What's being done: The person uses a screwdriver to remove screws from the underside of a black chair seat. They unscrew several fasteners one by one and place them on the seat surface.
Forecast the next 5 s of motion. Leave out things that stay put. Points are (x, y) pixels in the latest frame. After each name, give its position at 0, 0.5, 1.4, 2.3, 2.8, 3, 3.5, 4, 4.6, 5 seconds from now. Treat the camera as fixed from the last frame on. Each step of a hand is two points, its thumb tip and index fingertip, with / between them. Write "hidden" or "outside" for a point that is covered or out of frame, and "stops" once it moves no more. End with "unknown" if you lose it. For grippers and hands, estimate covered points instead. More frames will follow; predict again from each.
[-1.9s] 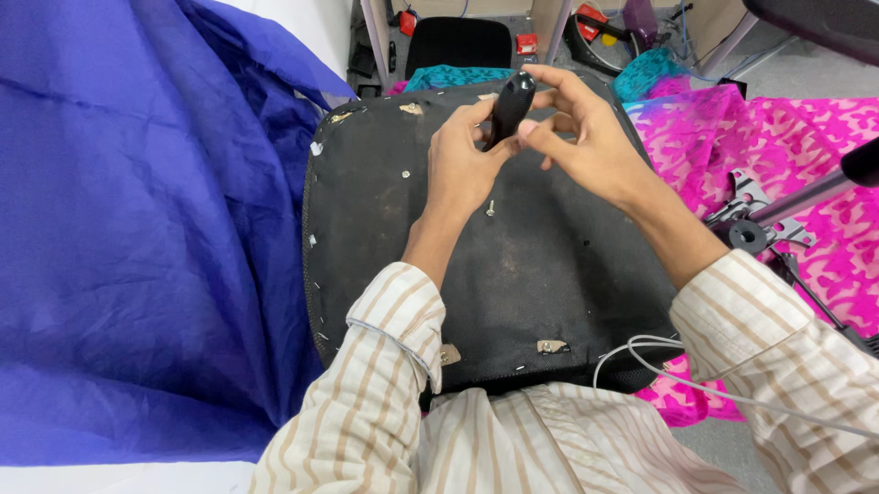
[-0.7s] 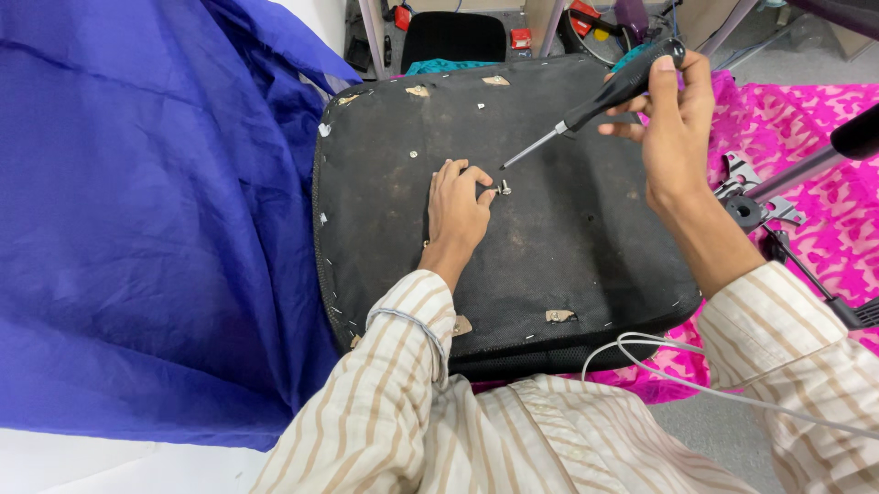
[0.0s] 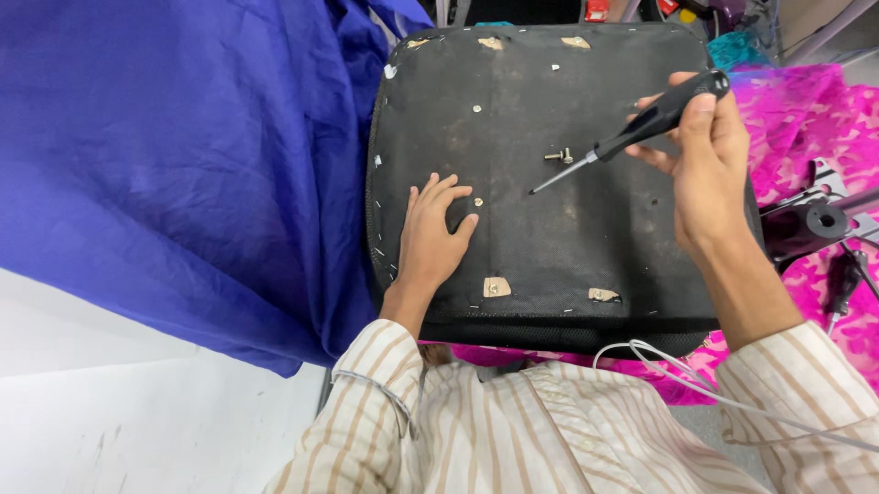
black-handled screwdriver: (632, 133) (514, 137) (512, 142) (515, 139) (515, 140) (513, 141) (510, 141) (482, 120) (476, 129) (478, 128)
left hand: (472, 218)/(468, 192) (482, 205)/(471, 196) (484, 209)/(475, 200) (486, 209)/(479, 201) (485, 210)/(476, 200) (485, 210)/(477, 200) (487, 207)/(477, 200) (499, 147)/(476, 123) (490, 154)/(483, 142) (481, 162)/(478, 154)
right hand: (705, 94)/(677, 82) (543, 105)/(532, 86) (531, 120)/(519, 99) (529, 120)/(518, 98) (529, 120)/(522, 97) (526, 121)/(520, 96) (522, 121)/(513, 97) (479, 128)/(469, 79) (494, 130)/(456, 72) (472, 146)/(493, 104)

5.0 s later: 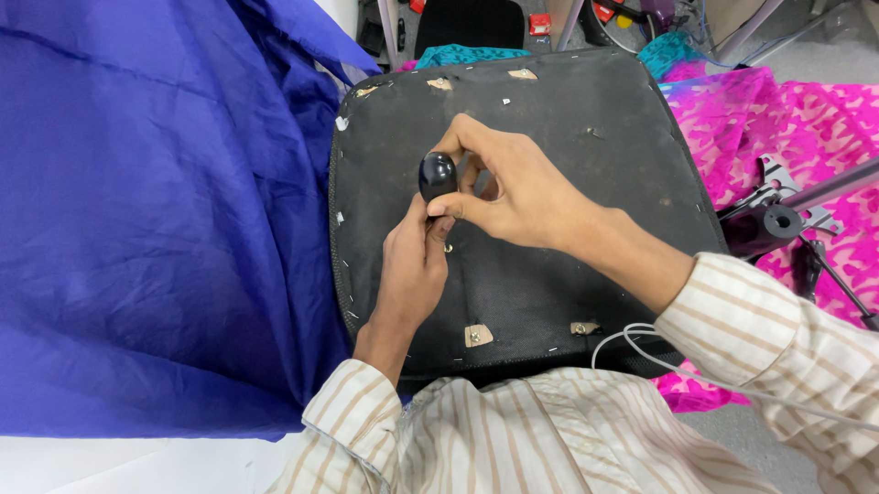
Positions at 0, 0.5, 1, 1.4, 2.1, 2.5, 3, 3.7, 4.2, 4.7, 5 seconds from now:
black-handled screwdriver: (438, 185) (442, 186) (433, 191) (451, 176) (451, 176) (443, 189) (463, 180) (466, 176) (460, 208) (446, 178) (450, 205)
left hand: (446, 214)/(442, 206) (438, 226)/(449, 207) (456, 214)/(447, 185) (460, 214)/(465, 216) (458, 210)/(457, 197) (470, 213)/(455, 200) (465, 211)/(460, 200) (479, 217)/(470, 208) (482, 227)/(471, 218) (471, 207)/(451, 194) (487, 213)/(470, 224)
right hand: (434, 209)/(449, 164) (430, 214)/(440, 154) (422, 218)/(425, 164) (424, 195)/(461, 156) (424, 191)/(426, 134) (440, 181)/(422, 157) (470, 113)/(441, 163) (434, 134)/(477, 178) (410, 167)/(450, 218) (399, 99)/(423, 147) (390, 152)/(446, 197)

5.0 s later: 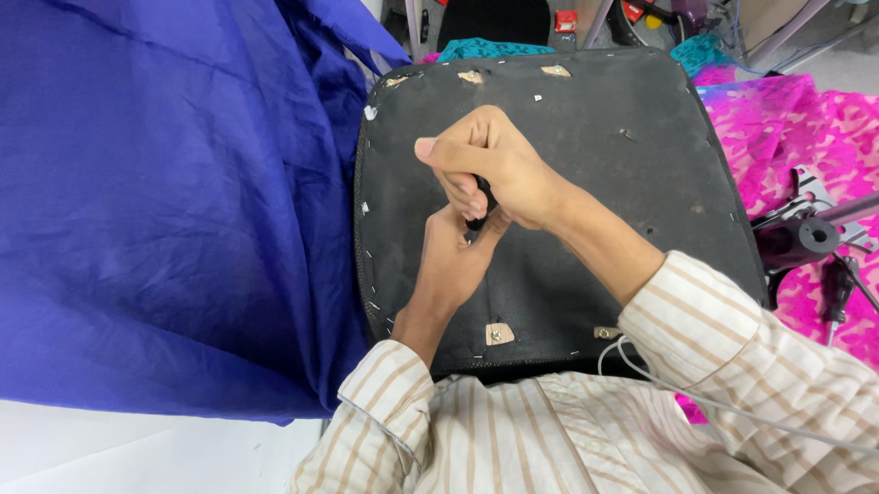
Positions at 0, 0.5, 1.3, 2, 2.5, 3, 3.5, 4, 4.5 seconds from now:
black-handled screwdriver: (479, 200) (473, 188) (468, 185) (469, 177) (471, 179) (471, 180) (492, 182) (465, 180) (502, 189)
left hand: (513, 211)/(494, 221) (499, 212)/(491, 187) (497, 213)/(472, 197) (494, 201)/(470, 178) (484, 190)/(485, 149) (505, 203)/(467, 143) (497, 173)/(485, 111) (503, 167)/(465, 125) (471, 202)/(489, 160)
right hand: (427, 144)/(479, 191) (449, 105)/(451, 163) (452, 105)/(428, 148) (448, 146)/(466, 132) (476, 169)/(449, 119) (475, 174)/(470, 142) (524, 153)/(510, 118) (518, 149)/(468, 107) (563, 71)/(492, 43)

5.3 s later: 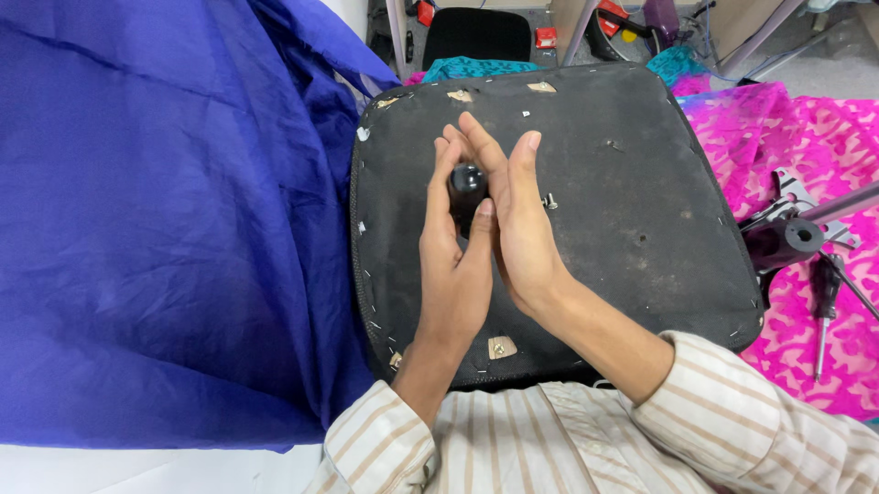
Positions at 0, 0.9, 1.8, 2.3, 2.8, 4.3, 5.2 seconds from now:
black-handled screwdriver: (468, 200) (493, 210) (472, 189) (473, 191) (454, 190) (463, 196) (470, 196)
left hand: (487, 205)/(454, 143) (515, 221)/(473, 190) (444, 218)/(441, 157) (470, 197)/(459, 150) (490, 182)/(430, 151) (498, 178)/(468, 131) (467, 174)/(486, 139)
right hand: (538, 138)/(461, 119) (554, 66)/(487, 52) (531, 114)/(472, 84) (532, 105)/(475, 67) (513, 142)/(471, 111) (472, 252)/(481, 246) (468, 249)/(479, 243)

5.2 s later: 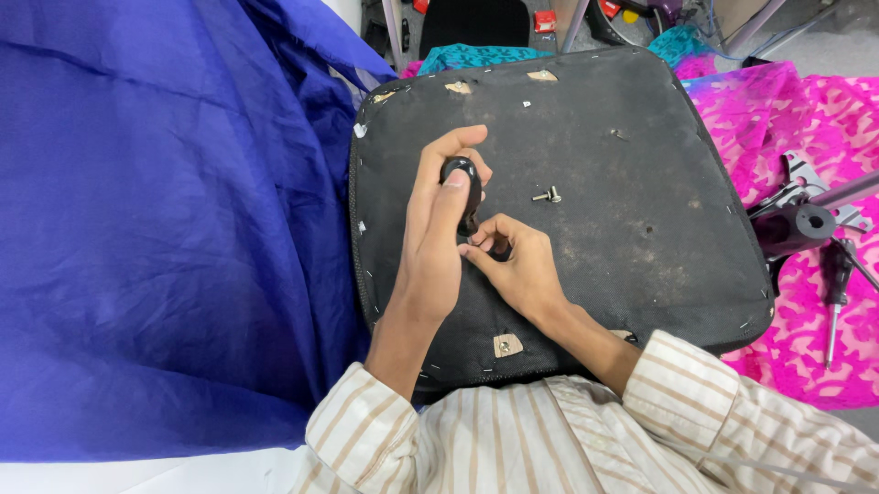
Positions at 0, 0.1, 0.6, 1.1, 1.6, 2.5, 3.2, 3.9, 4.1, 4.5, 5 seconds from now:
black-handled screwdriver: (463, 200) (464, 200) (472, 203) (468, 200) (458, 198) (481, 204) (469, 191) (470, 180) (479, 178) (482, 183) (471, 184)
silver screw: hidden hidden (468, 254) hidden hidden hidden (485, 248) (476, 229) hidden hidden hidden
left hand: (459, 178)/(477, 141) (456, 186)/(484, 154) (465, 181)/(468, 137) (501, 195)/(455, 175) (496, 188)/(477, 142) (523, 206)/(505, 165) (490, 185)/(486, 170) (473, 172)/(498, 161) (477, 177)/(495, 159) (519, 188)/(499, 164) (522, 185)/(500, 161)
right hand: (466, 250)/(477, 243) (465, 249)/(476, 244) (475, 250)/(472, 243) (469, 257)/(463, 232) (471, 251)/(477, 240) (470, 254)/(477, 231) (476, 253)/(481, 246) (467, 238)/(485, 231) (471, 239)/(478, 233) (484, 247)/(483, 248) (470, 244)/(476, 226)

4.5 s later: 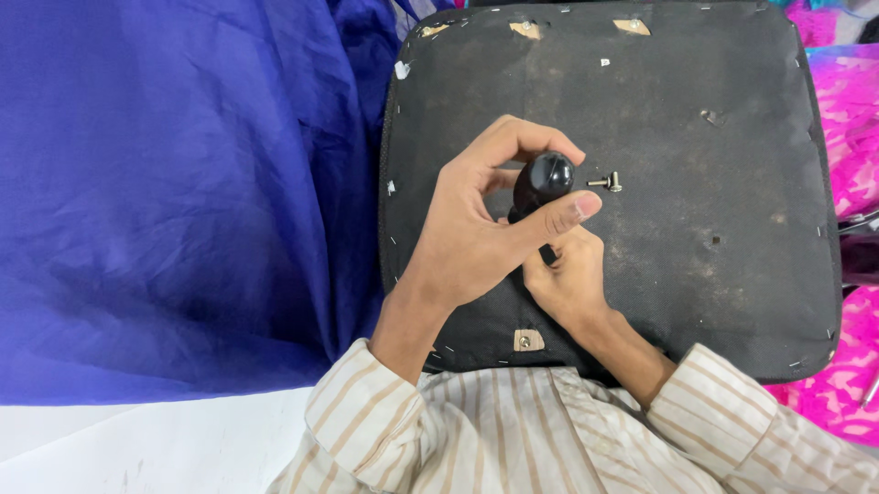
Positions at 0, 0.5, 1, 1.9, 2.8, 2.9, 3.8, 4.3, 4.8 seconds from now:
black-handled screwdriver: (541, 191) (527, 193) (525, 189) (527, 208) (526, 195) (541, 184) (539, 185) (538, 188) (545, 193)
left hand: (589, 209)/(570, 169) (597, 212)/(571, 166) (580, 185)/(523, 161) (604, 217)/(558, 169) (589, 199)/(550, 161) (574, 195)/(571, 155) (558, 182)/(565, 143) (577, 194)/(573, 174) (598, 193)/(552, 169)
right hand: (523, 237)/(522, 237) (507, 236)/(519, 216) (521, 241)/(526, 230) (512, 241)/(529, 210) (518, 244)/(523, 228) (522, 239)/(524, 229) (514, 240)/(521, 226) (527, 244)/(517, 233) (516, 242)/(526, 218)

